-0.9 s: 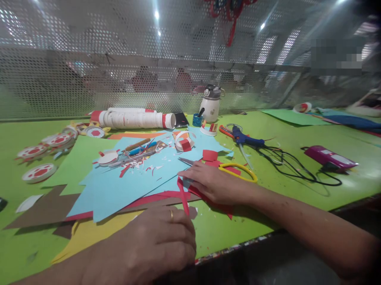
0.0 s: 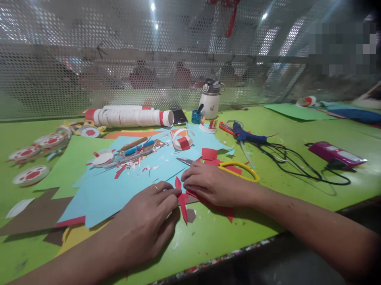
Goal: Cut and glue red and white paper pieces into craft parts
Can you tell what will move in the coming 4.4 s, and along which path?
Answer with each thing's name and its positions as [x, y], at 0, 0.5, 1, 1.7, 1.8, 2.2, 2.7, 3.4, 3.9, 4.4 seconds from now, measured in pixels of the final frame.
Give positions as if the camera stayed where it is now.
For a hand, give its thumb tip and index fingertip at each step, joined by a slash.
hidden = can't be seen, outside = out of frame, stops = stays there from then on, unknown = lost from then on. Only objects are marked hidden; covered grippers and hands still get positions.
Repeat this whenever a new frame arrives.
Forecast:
left hand: [175, 212]/[179, 215] [173, 206]/[180, 215] [175, 204]/[177, 217] [177, 206]/[180, 218] [178, 208]/[179, 219] [176, 212]/[178, 221] [177, 213]/[178, 222] [176, 210]/[179, 220] stops
right hand: [187, 189]/[186, 195] [191, 178]/[187, 182] [223, 116]/[225, 123] [206, 128]/[205, 126] [205, 129]/[205, 127] [209, 134]/[210, 137] [212, 137]/[208, 140] [204, 140]/[205, 139] [204, 141]/[204, 139] unknown

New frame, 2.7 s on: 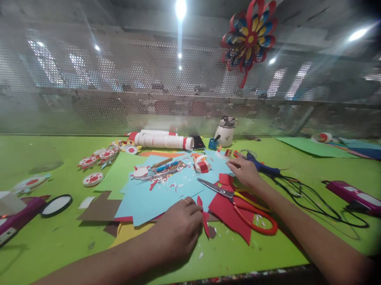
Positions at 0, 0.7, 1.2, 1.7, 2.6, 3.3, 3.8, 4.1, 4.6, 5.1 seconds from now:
blue and black pen: [217, 139] [217, 139] [217, 139] [217, 139] [217, 139] [216, 137] [225, 135] [233, 133] [220, 173] [217, 184]
left hand: [203, 225]/[203, 234] [203, 223]/[203, 233] [202, 221]/[203, 233] [203, 221]/[203, 233] [201, 220]/[204, 231] [203, 215]/[199, 222] [202, 216]/[199, 222] [199, 218]/[203, 225] [202, 222]/[202, 232] [201, 222]/[207, 229]
right hand: [229, 164]/[225, 167] [222, 166]/[222, 165] [222, 167]/[221, 165] unknown

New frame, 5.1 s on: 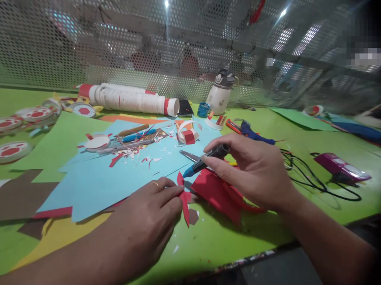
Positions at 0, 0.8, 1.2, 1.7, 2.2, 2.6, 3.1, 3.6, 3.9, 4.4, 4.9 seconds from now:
blue and black pen: [205, 161] [199, 163] [199, 163] [198, 164] [195, 167] [211, 159] [200, 164] [196, 166] [195, 167] [194, 168] [192, 168]
right hand: [205, 160]/[206, 158] [200, 161]/[200, 158] [199, 162]/[199, 159] [197, 163]/[199, 159] [196, 169]/[196, 167] [213, 152]/[213, 153] [203, 159]/[201, 159] [199, 161]/[198, 159] [199, 164]/[197, 161] stops

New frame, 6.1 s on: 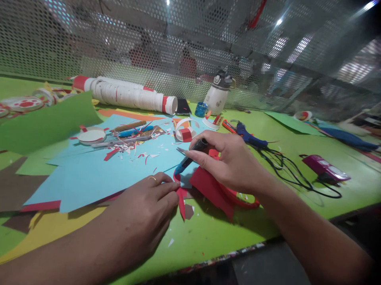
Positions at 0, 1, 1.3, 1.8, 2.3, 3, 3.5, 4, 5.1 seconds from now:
red cross-shaped paper cutout: [180, 194] [181, 194] [181, 196] [180, 194] [180, 194] [180, 196] [176, 195] [167, 202] [166, 186]
blue and black pen: [190, 158] [211, 146] [231, 121] [235, 94] [224, 97] [209, 100] stops
left hand: [174, 204]/[178, 215] [174, 205]/[174, 216] [173, 206]/[178, 216] [169, 199]/[175, 208] [178, 199]/[175, 205] [175, 204]/[174, 213] [166, 177]/[163, 181] [163, 172]/[161, 168] [168, 172]/[160, 175]
right hand: [187, 153]/[191, 155] [218, 136]/[218, 141] [250, 106]/[248, 108] [243, 81]/[243, 80] unknown

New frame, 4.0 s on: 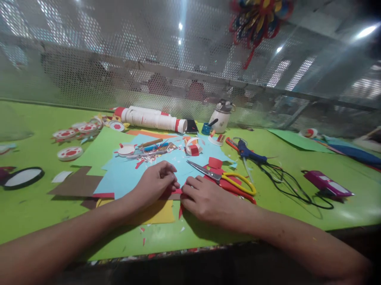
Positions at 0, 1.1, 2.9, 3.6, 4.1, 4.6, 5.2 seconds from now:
red cross-shaped paper cutout: [180, 199] [181, 183] [192, 170] [196, 162] [191, 165] stops
small white paper piece: [61, 177] [61, 177] hidden [183, 150] [190, 162] stops
left hand: [178, 177]/[176, 174] [183, 175]/[177, 177] [65, 170]/[52, 179] [189, 153]/[185, 153] [192, 162]/[190, 160] unknown
right hand: [186, 205]/[188, 203] [191, 188]/[180, 186] [188, 175]/[191, 189] [192, 165]/[192, 179] [187, 166]/[191, 185] [187, 167]/[190, 188] [185, 169]/[189, 189]

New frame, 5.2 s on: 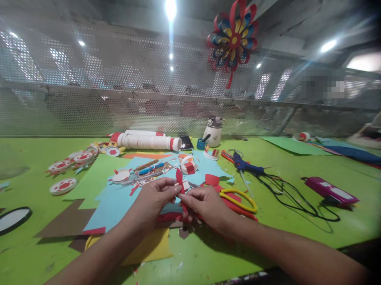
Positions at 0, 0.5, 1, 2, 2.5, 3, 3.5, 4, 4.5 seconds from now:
red cross-shaped paper cutout: [182, 188] [181, 190] [184, 186] [188, 181] [186, 185] [186, 183] [187, 182] [180, 195] [170, 183]
small white paper piece: [184, 186] [184, 188] [178, 184] [185, 192] [186, 195] [181, 192] [175, 185] [173, 180] [170, 176]
left hand: [185, 186]/[179, 187] [187, 190]/[179, 191] [183, 185]/[179, 184] [186, 188]/[182, 187] [190, 190]/[183, 195] [187, 188]/[179, 193] [181, 182]/[175, 188] unknown
right hand: [177, 194]/[184, 214] [177, 195]/[185, 216] [181, 195]/[184, 205] [188, 190]/[187, 197] [186, 193]/[185, 200] [185, 191]/[186, 199] [184, 188]/[189, 200] [180, 194]/[185, 204] [229, 153]/[229, 150]

